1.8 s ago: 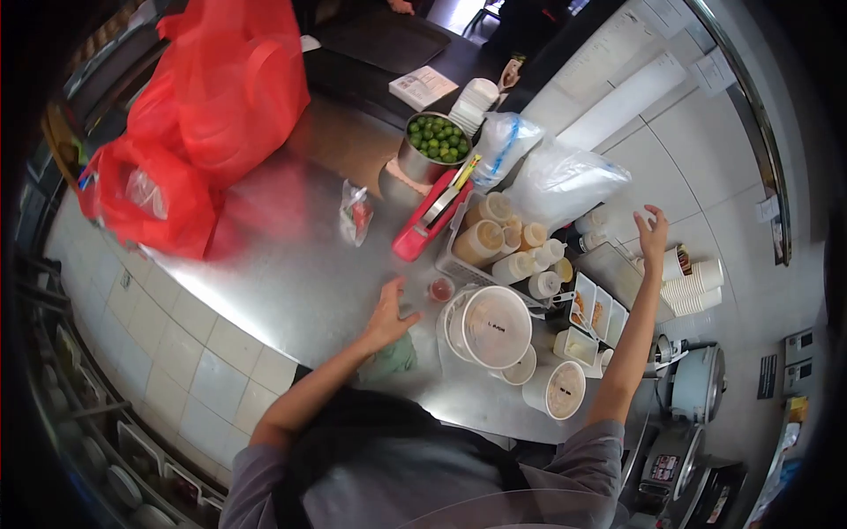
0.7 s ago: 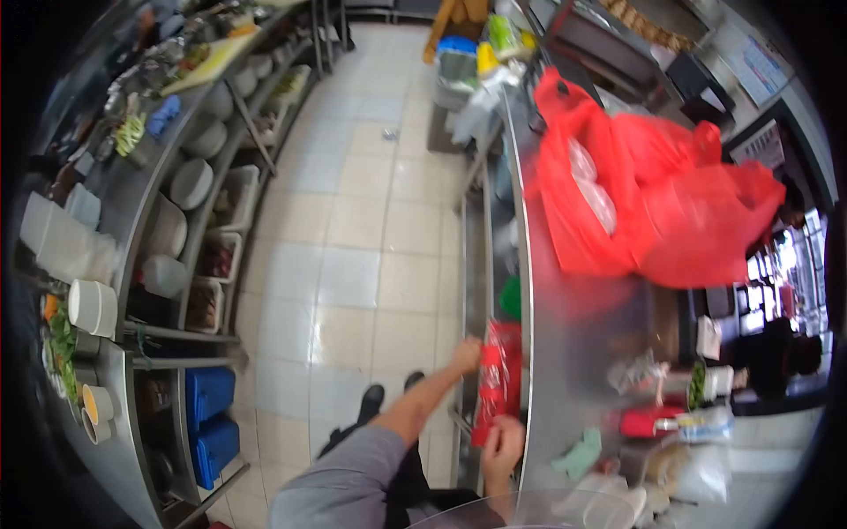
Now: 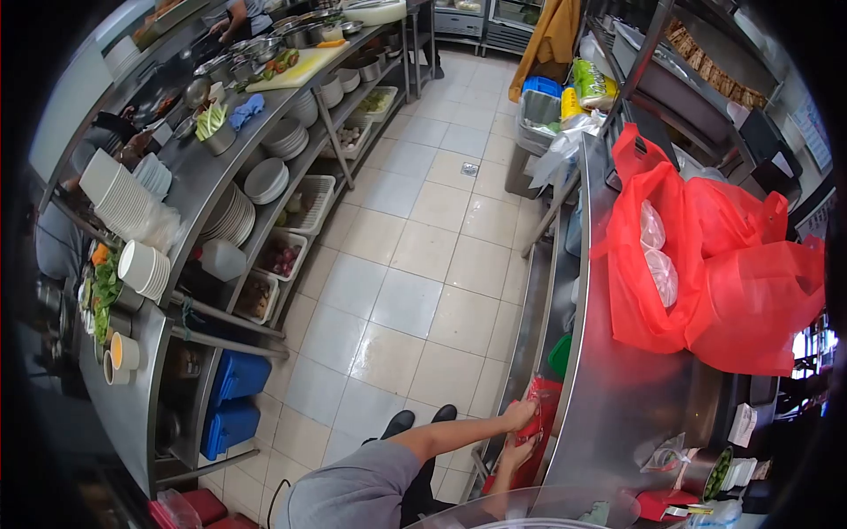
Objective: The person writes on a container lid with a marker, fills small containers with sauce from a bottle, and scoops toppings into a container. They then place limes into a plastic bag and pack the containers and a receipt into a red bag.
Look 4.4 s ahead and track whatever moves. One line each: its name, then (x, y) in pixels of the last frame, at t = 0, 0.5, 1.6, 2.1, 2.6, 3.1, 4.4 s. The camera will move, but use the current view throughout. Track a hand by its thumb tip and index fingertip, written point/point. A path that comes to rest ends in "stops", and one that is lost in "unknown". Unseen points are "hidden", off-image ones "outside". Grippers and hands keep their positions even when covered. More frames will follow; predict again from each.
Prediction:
red fabric tote bag: (532, 434) (526, 439) (566, 499) outside outside outside hidden
plastic-wrapped pack of red bags: (533, 423) (525, 430) hidden (514, 469) (514, 469) (514, 469) hidden
green cleaning cloth: (596, 513) (596, 513) (596, 513) (596, 513) (596, 513) outside outside
left hand: (529, 415)/(532, 408) (543, 431)/(539, 425) (521, 431)/(532, 418) (456, 492)/(486, 467) (406, 523)/(418, 517) (460, 518)/(486, 481) outside
right hand: (511, 431)/(539, 430) (527, 438)/(541, 438) (567, 502)/(585, 479) outside outside outside unknown

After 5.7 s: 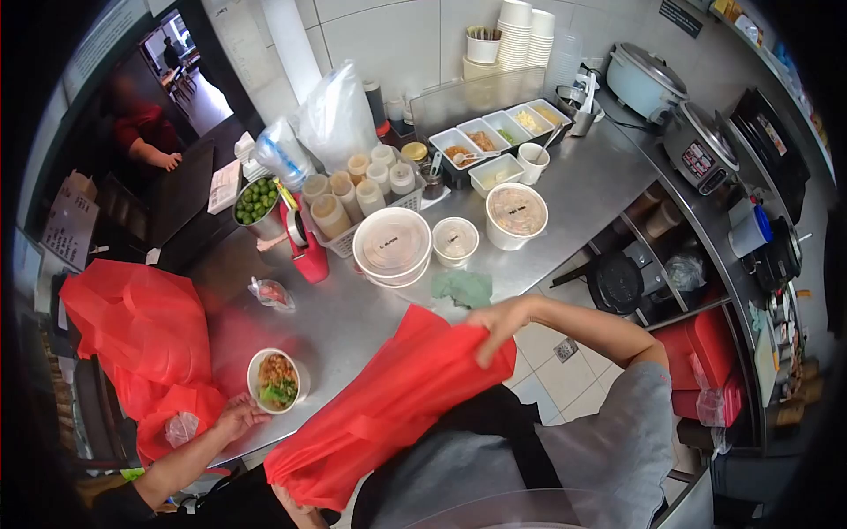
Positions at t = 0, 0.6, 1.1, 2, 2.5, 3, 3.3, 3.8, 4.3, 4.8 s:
red fabric tote bag: (390, 403) (416, 376) (399, 387) (377, 400) (337, 392) (369, 381) (383, 370) (380, 368) (378, 372) (372, 373)
medium lidded paper container: (515, 214) (515, 214) (517, 211) (373, 385) (381, 341) (392, 342) (370, 330) stops
left hand: (311, 478)/(310, 459) (342, 441)/(331, 418) (353, 459)/(326, 415) (330, 415)/(317, 344) (299, 427)/(290, 402) (381, 408)/(375, 362) (382, 409)/(379, 360) (363, 421)/(377, 376) (343, 397)/(335, 387) (353, 399)/(344, 387)
right hand: (479, 367)/(450, 360) (489, 274)/(485, 274) (544, 222)/(538, 221) (399, 365)/(397, 362) (403, 325)/(401, 323) (412, 323)/(415, 319) (400, 334)/(403, 332) (407, 328)/(412, 333) (421, 269)/(415, 271) (420, 266)/(417, 264)

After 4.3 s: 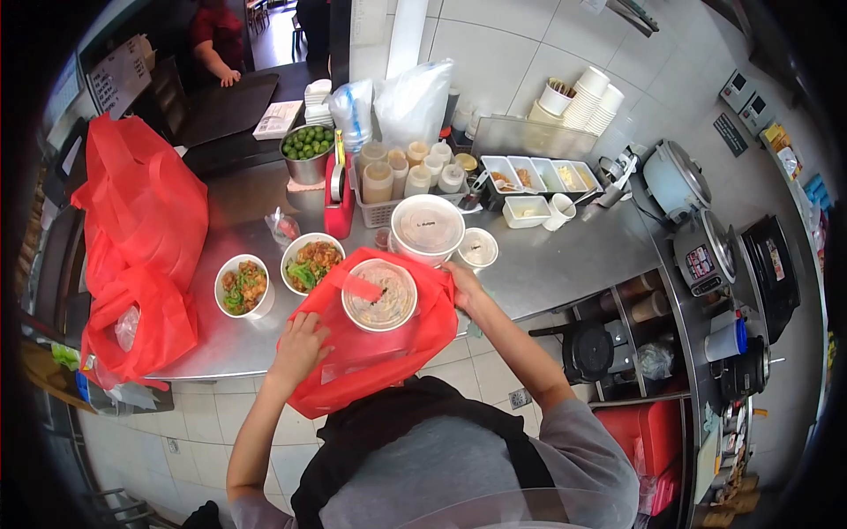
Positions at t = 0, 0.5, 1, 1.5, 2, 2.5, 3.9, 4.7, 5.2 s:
red fabric tote bag: (373, 337) (369, 336) (369, 336) (370, 331) (367, 335) (335, 363) (369, 340) (370, 338) (447, 310)
medium lidded paper container: (379, 295) (379, 295) (379, 295) (379, 295) (379, 295) (379, 295) (379, 295) (397, 313) (477, 287)
stack of large lidded containers: (426, 230) (426, 228) (425, 228) (431, 222) (447, 194) (354, 278) (311, 324) (322, 318) (417, 283)
small lidded paper cup: (476, 249) (476, 249) (476, 249) (476, 249) (476, 249) (476, 249) (471, 233) (385, 284) (477, 256)
left hand: (330, 350)/(326, 336) (339, 355)/(336, 339) (336, 359)/(333, 341) (312, 373)/(308, 351) (307, 365)/(295, 327) (284, 357)/(283, 309) (262, 338)/(286, 330) (281, 318)/(304, 316) (385, 285)/(380, 281)
right hand: (440, 262)/(432, 263) (440, 259)/(437, 258) (440, 264)/(437, 261) (446, 262)/(440, 256) (472, 224)/(466, 221) (388, 298)/(382, 295) (463, 256)/(471, 209) (419, 265)/(415, 262) (505, 242)/(486, 245)

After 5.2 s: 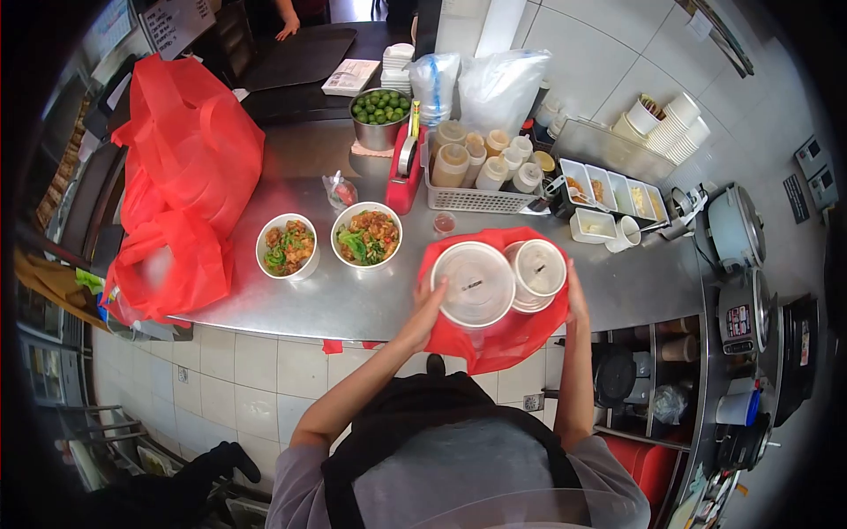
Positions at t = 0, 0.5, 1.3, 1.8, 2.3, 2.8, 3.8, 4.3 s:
red fabric tote bag: (495, 315) (492, 293) stops
medium lidded paper container: (529, 296) (544, 276) (544, 276) (544, 276) (544, 276) (544, 276) hidden hidden
stack of large lidded containers: (472, 284) (494, 266) stops
small lidded paper cup: (539, 268) (554, 252) (554, 252) (554, 252) (554, 252) (560, 257) (556, 214) (540, 204)
white printed paper packet: (349, 77) (349, 77) (350, 71) (343, 68) (464, 104) (607, 345) (559, 272) (557, 258)
left hand: (440, 280)/(434, 270) (433, 269)/(427, 252) (351, 79)/(330, 67) (355, 78)/(332, 63) (393, 134)/(455, 66) (556, 280)/(602, 242) (541, 236)/(588, 201) (524, 228)/(575, 191)
right hand: (570, 260)/(549, 256) (601, 243)/(594, 237) (583, 196)/(585, 190) (588, 216)/(586, 212) (609, 154)/(573, 137) (641, 378)/(642, 360) (578, 288)/(582, 287) (583, 276)/(590, 274)

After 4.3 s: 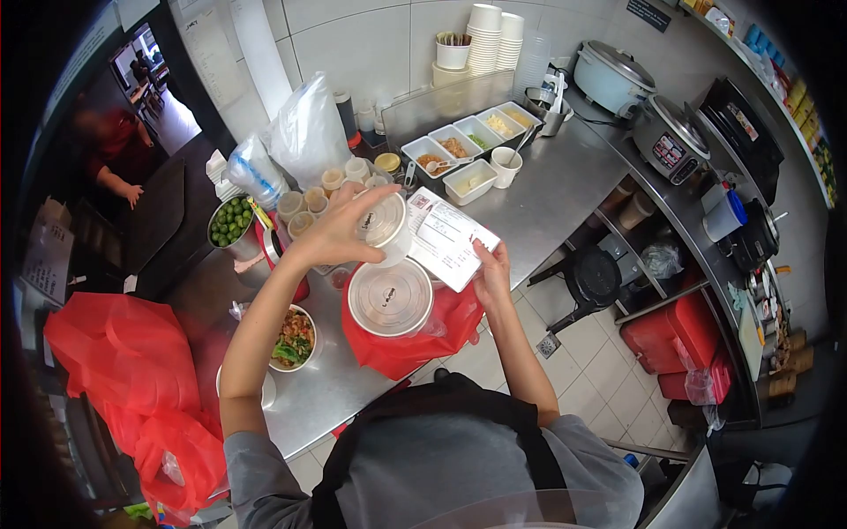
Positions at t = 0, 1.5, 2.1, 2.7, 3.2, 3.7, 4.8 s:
red fabric tote bag: (410, 324) (420, 307) (374, 293) (373, 310) (355, 293) (339, 313) (411, 318)
small lidded paper cup: (381, 220) (419, 229) (419, 229) (419, 229) (419, 229) (419, 229) hidden
white printed paper packet: (447, 239) (461, 262) hidden hidden hidden hidden hidden
small clear bag of condiments: (240, 311) (240, 311) (240, 311) (240, 311) (252, 316) (234, 306) (471, 305)
left hand: (375, 257)/(397, 189) (355, 345)/(362, 344) (278, 249)/(344, 212) (295, 369)/(300, 333) (284, 408)/(301, 408) (247, 455)/(188, 357) (351, 505)/(360, 370)
right hand: (476, 241)/(483, 233) (488, 210)/(489, 211) (444, 126)/(440, 117) (189, 246)/(183, 219) (256, 324)/(245, 312) (256, 322)/(228, 299) (469, 318)/(450, 301)

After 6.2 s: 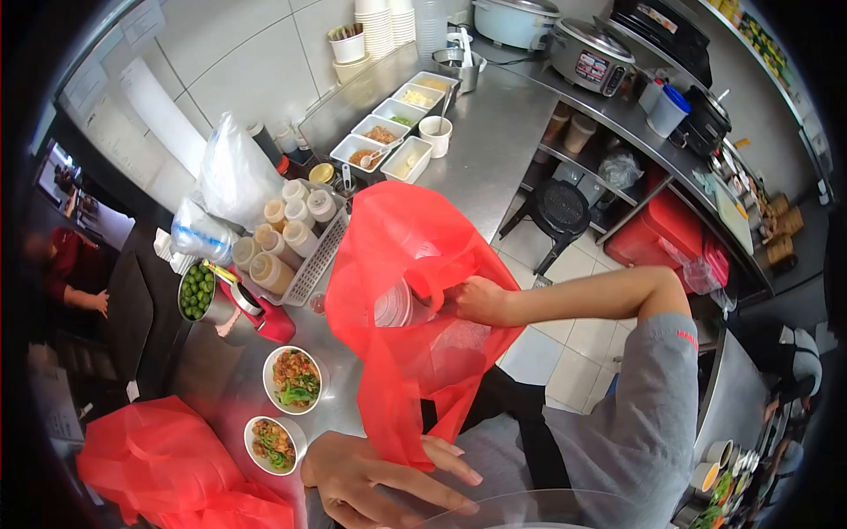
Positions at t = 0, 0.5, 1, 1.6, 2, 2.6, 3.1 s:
red fabric tote bag: (417, 311) (418, 313) (393, 298) (405, 252) (405, 221) (403, 269) (399, 260)
white paper receipt: (143, 22) (143, 22) (143, 22) (143, 22) outside (397, 285) (399, 270)
left hand: (391, 519)/(446, 504) outside (373, 522)/(432, 494) (149, 46)/(143, 34) (155, 11)/(150, 7) (370, 270)/(372, 268) (369, 266)/(369, 253)
right hand: (475, 305)/(475, 302) (434, 312)/(426, 287) (444, 301)/(440, 285) (475, 210)/(473, 203) (445, 270)/(406, 257) (422, 261)/(389, 248) (405, 219)/(390, 207)

